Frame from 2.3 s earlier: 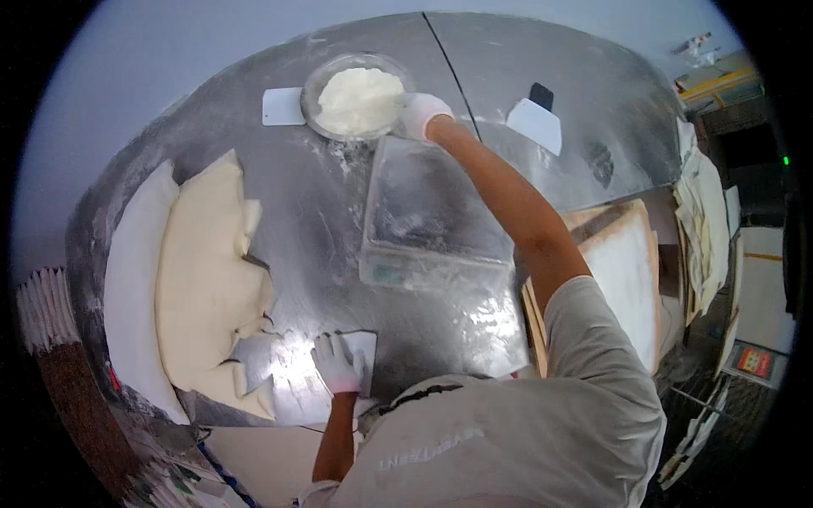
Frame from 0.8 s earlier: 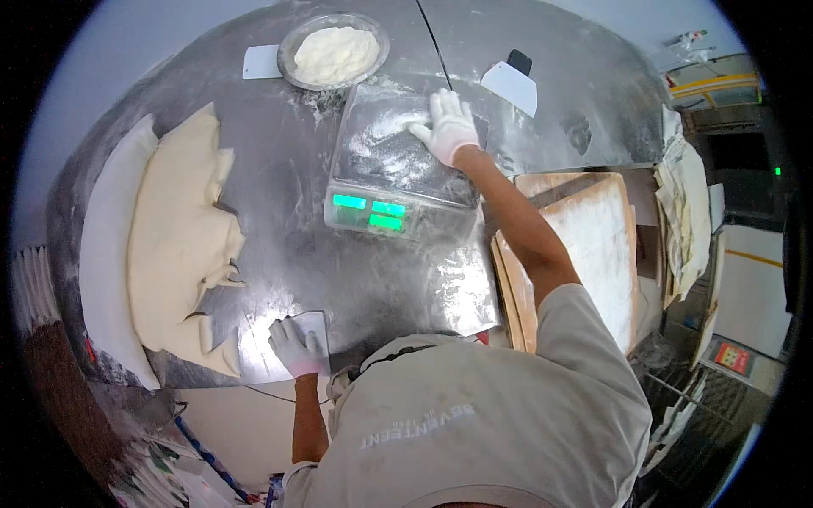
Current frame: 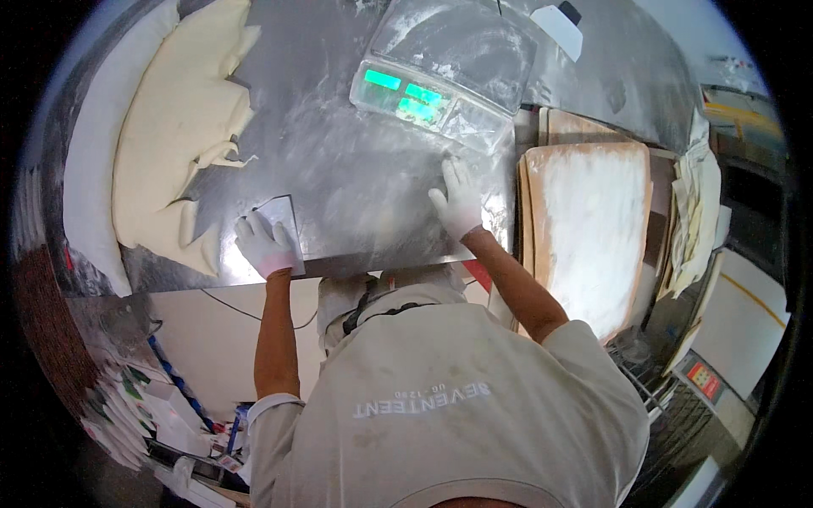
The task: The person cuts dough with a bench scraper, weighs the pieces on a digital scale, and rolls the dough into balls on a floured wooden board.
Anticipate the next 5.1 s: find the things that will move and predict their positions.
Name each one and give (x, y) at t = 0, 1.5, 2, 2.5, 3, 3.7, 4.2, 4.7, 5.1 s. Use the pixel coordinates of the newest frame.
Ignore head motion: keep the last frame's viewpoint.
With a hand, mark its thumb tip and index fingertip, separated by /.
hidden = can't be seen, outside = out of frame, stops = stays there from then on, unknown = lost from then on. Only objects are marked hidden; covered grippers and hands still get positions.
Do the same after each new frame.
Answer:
white plastic bench scraper: (274, 231) (280, 193) (281, 193) (280, 192) (278, 191) (293, 214) (344, 218) stops
left hand: (261, 227)/(233, 214) (267, 180)/(247, 157) (265, 177)/(249, 163) (264, 177)/(248, 163) (261, 180)/(246, 166) (285, 182)/(265, 160) (433, 186)/(432, 157) (437, 185)/(438, 156) (432, 182)/(440, 157)
right hand: (413, 192)/(422, 163) (407, 93)/(401, 69) outside outside outside (588, 177)/(582, 172) (561, 202)/(581, 203) (565, 296)/(577, 309) (588, 243)/(599, 244)

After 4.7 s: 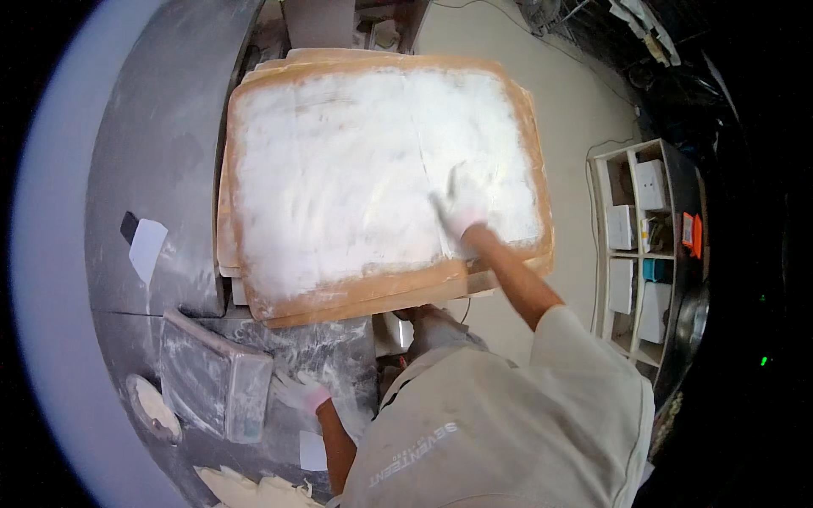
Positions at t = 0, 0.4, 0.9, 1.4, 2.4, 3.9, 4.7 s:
right hand: (414, 188)/(438, 159) (334, 167)/(341, 135) (482, 146)/(500, 136) (293, 120)/(314, 86) (265, 224)/(262, 191) (431, 148)/(439, 128) (324, 248)/(308, 214)

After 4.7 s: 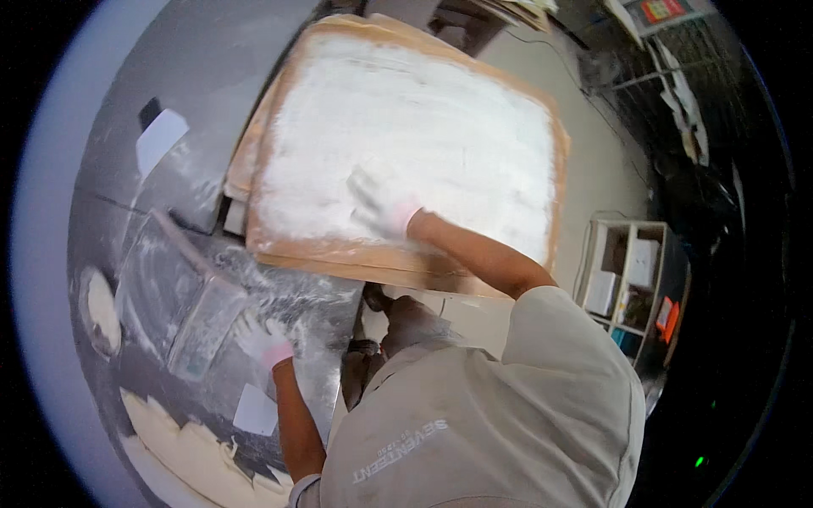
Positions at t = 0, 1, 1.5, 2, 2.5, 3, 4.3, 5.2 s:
white plastic bench scraper: (255, 410) (247, 423) (231, 433) (246, 461) (254, 478) (225, 485) (111, 402) (141, 451)
large dough portion: hidden hidden hidden hidden hidden hidden (137, 406) (178, 425)
left hand: (253, 320)/(230, 309) (260, 427)/(228, 421) (247, 432)/(222, 423) (248, 473)/(248, 462) (257, 484)/(243, 474) (236, 485)/(233, 475) (122, 414)/(125, 413) (139, 449)/(139, 445)
right hand: (341, 212)/(337, 175) (274, 365)/(267, 353) (234, 391)/(231, 390) (280, 439)/(266, 436) (259, 451)/(260, 449) (220, 458)/(221, 450) (130, 423)/(120, 410) (151, 443)/(138, 426)

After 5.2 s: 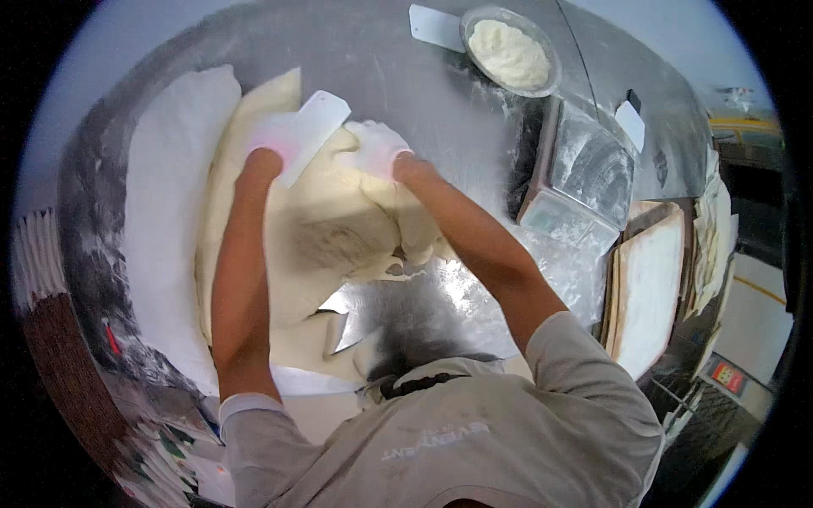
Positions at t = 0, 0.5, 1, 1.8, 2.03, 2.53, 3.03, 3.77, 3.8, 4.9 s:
white plastic bench scraper: (313, 133) (467, 200) (367, 216) (380, 268) (474, 256) (623, 164) (630, 92) (480, 286) (490, 283) (636, 200)
large dough portion: (375, 197) (434, 272) (422, 261) (446, 276) (498, 267) (604, 180) (593, 179) (595, 180) (595, 180) (601, 181)
left hand: (279, 121)/(275, 119) (420, 204)/(418, 198) (342, 225)/(329, 225) (363, 283)/(358, 277) (471, 268)/(471, 256) (609, 164)/(604, 153) (612, 117)/(605, 101) (458, 294)/(450, 277) (467, 291)/(462, 273) (625, 191)/(622, 182)
right hand: (326, 152)/(333, 119) (438, 292)/(437, 275) (374, 250)/(384, 227) (469, 287)/(499, 247) (524, 265)/(519, 235) (622, 188)/(622, 167) (585, 173)/(603, 150) (552, 299)/(563, 283) (555, 297)/(566, 282) (569, 225)/(571, 225)

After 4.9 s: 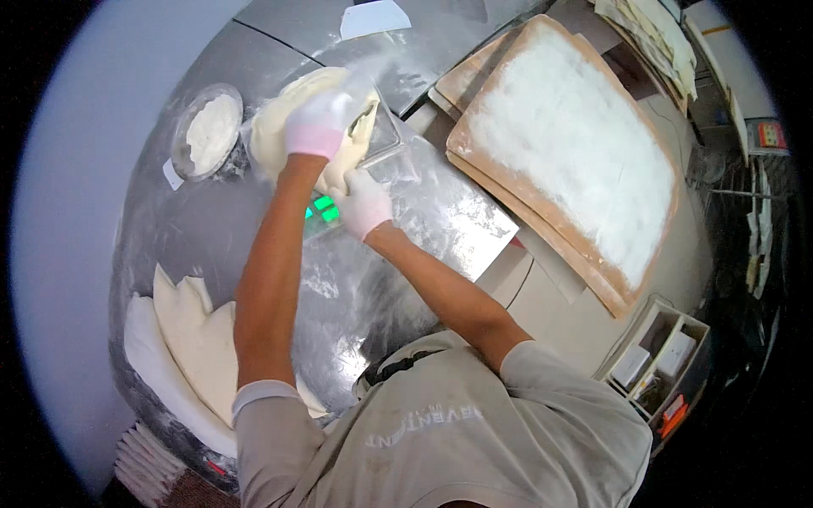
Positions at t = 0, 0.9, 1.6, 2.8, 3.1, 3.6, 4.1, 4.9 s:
white plastic bench scraper: (360, 84) (327, 245) (266, 365) (311, 294) (318, 317) (361, 317) (246, 268) (294, 245)
large dough portion: (302, 122) (303, 124) (303, 124) (302, 114) (308, 107) (308, 107) (308, 107) (390, 61)
small dough piece: (349, 155) (382, 209) (236, 311) stops
left hand: (321, 103)/(317, 97) (292, 254)/(294, 245) (249, 383)/(244, 380) (288, 318)/(290, 313) (310, 348)/(303, 342) (350, 346)/(341, 329) (238, 293)/(228, 292) (354, 98)/(353, 89)
right hand: (314, 192)/(327, 183) (354, 225)/(360, 195) (325, 328)/(314, 303) (302, 128)/(294, 110) (367, 208)/(357, 193) (399, 255)/(388, 242) (397, 135)/(395, 109) (414, 44)/(390, 53)

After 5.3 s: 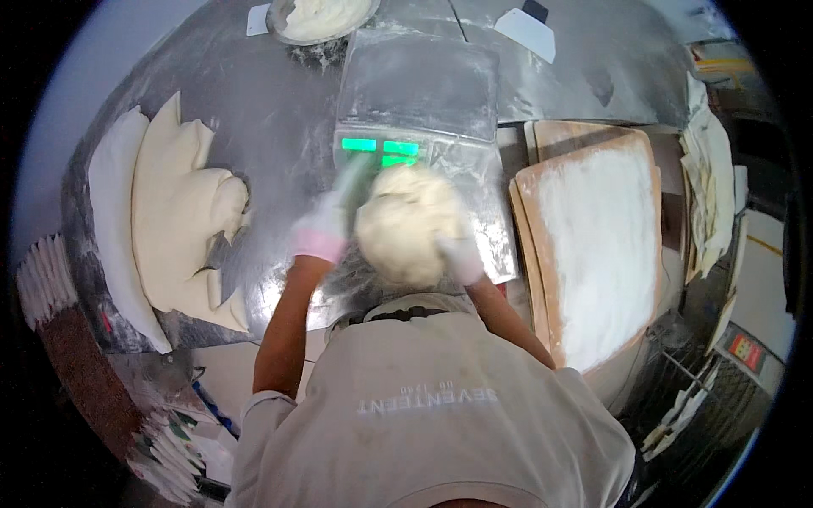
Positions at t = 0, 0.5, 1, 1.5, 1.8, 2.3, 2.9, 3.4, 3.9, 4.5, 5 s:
white plastic bench scraper: (352, 188) (263, 267) stops
large dough portion: (409, 224) (366, 242) (369, 241) (374, 238) (364, 266) (354, 258) (368, 242) (359, 234) (361, 258) (374, 248) (364, 248)
left hand: (328, 216)/(322, 209) (262, 277)/(237, 266) (353, 214)/(348, 196) (351, 250)/(345, 228) (347, 276)/(343, 240) (299, 209)/(288, 187) (346, 266)/(350, 246) (342, 249)/(332, 221) (331, 233)/(324, 213) (337, 241)/(344, 218) (345, 264)/(337, 236)
right hand: (417, 233)/(430, 202) (395, 198)/(398, 179) (346, 222)/(344, 200) (372, 257)/(379, 239) (354, 273)/(358, 232) (320, 219)/(322, 183) (359, 277)/(363, 251) (341, 241)/(338, 208) (328, 230)/(324, 212) (369, 259)/(366, 229) (348, 269)/(348, 235)

